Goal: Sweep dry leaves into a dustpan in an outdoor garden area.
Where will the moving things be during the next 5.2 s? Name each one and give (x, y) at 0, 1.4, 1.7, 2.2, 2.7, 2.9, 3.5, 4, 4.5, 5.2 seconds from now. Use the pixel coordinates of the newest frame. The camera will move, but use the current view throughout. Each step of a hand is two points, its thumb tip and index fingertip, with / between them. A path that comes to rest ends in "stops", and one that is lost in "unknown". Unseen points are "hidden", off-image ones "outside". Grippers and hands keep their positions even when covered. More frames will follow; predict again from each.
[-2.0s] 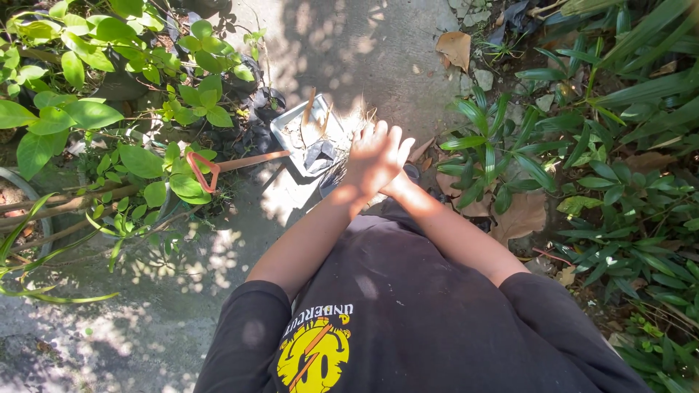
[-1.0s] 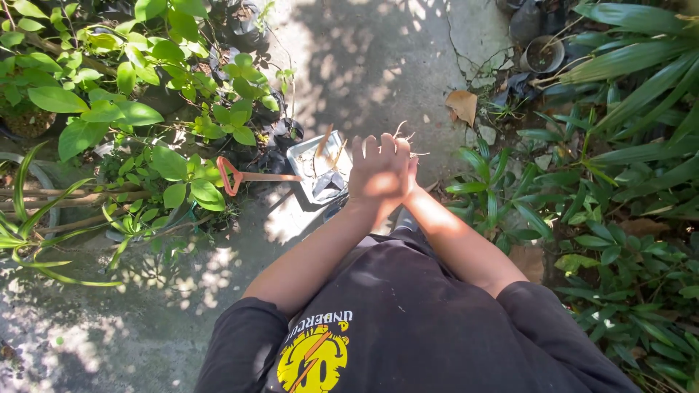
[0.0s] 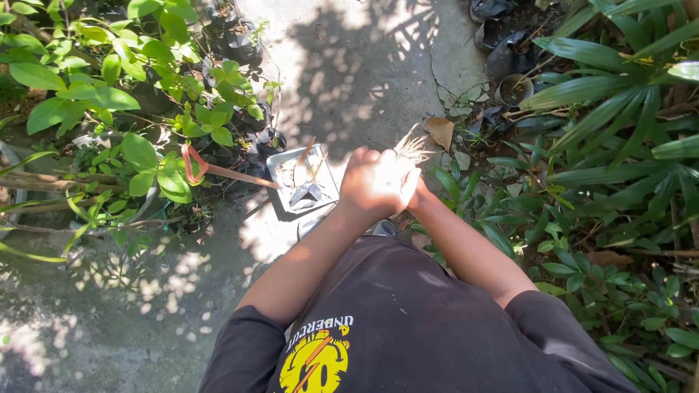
straw stick broom: (406, 153) (372, 152) (392, 188) (421, 114) (420, 134) (452, 127) (425, 167) (394, 200) (386, 210) (416, 224)
gray dustpan with long orange handle: (299, 182) (292, 174) (298, 176) (305, 173) (305, 170) (307, 169) (307, 171) (309, 176) stops
left hand: (414, 177)/(407, 174) (208, 154)/(182, 140) (222, 165)/(220, 155) (255, 186)/(252, 183) (254, 158)/(251, 158) (250, 162)/(251, 161) (264, 142)/(267, 142) (268, 142)/(269, 142) (269, 153)/(269, 152) (274, 178)/(274, 177)
right hand: (392, 163)/(377, 161) (385, 216)/(400, 213) (410, 245)/(422, 241) (440, 159)/(447, 148) (491, 172)/(487, 156) (478, 174)/(487, 159) (458, 223)/(464, 206) (432, 271)/(437, 247) (420, 278)/(425, 254) (445, 293)/(449, 267)

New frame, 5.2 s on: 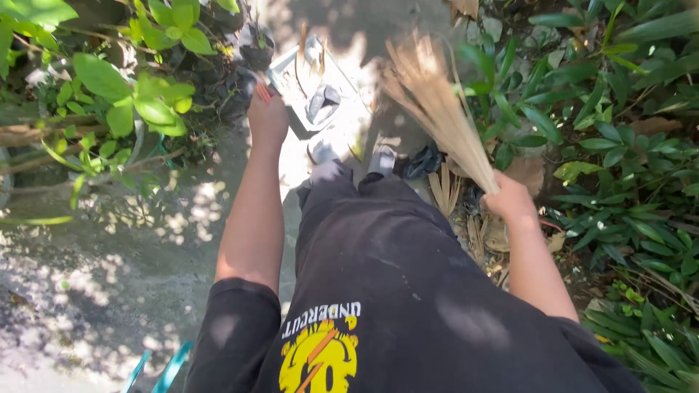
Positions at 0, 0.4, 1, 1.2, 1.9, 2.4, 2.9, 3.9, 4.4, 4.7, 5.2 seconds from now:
straw stick broom: (448, 122) (456, 136) (414, 159) (419, 139) (421, 177) (383, 206) (365, 204) (361, 196) (359, 182) (376, 157) (385, 155)
gray dustpan with long orange handle: (308, 90) (305, 104) (262, 139) (259, 139) (251, 147) (243, 154) (242, 155) (240, 157) (224, 164) (224, 163) (223, 155)
left hand: (271, 92)/(271, 90) (224, 137)/(230, 130) (217, 141)/(219, 140) (222, 135)/(225, 135) (185, 148)/(192, 155) (193, 142)/(197, 139) (195, 141)/(199, 140) (176, 143)/(187, 149) (170, 175)/(180, 179) (182, 170)/(188, 171) (178, 171)/(181, 171)
right hand: (486, 195)/(489, 166) (480, 205)/(488, 179) (463, 219)/(460, 185) (443, 209)/(452, 178) (430, 250)/(441, 224) (419, 266)/(421, 233) (401, 257)/(399, 229) (394, 256)/(395, 225) (401, 223)/(392, 192) (414, 225)/(416, 189) (434, 217)/(441, 180)

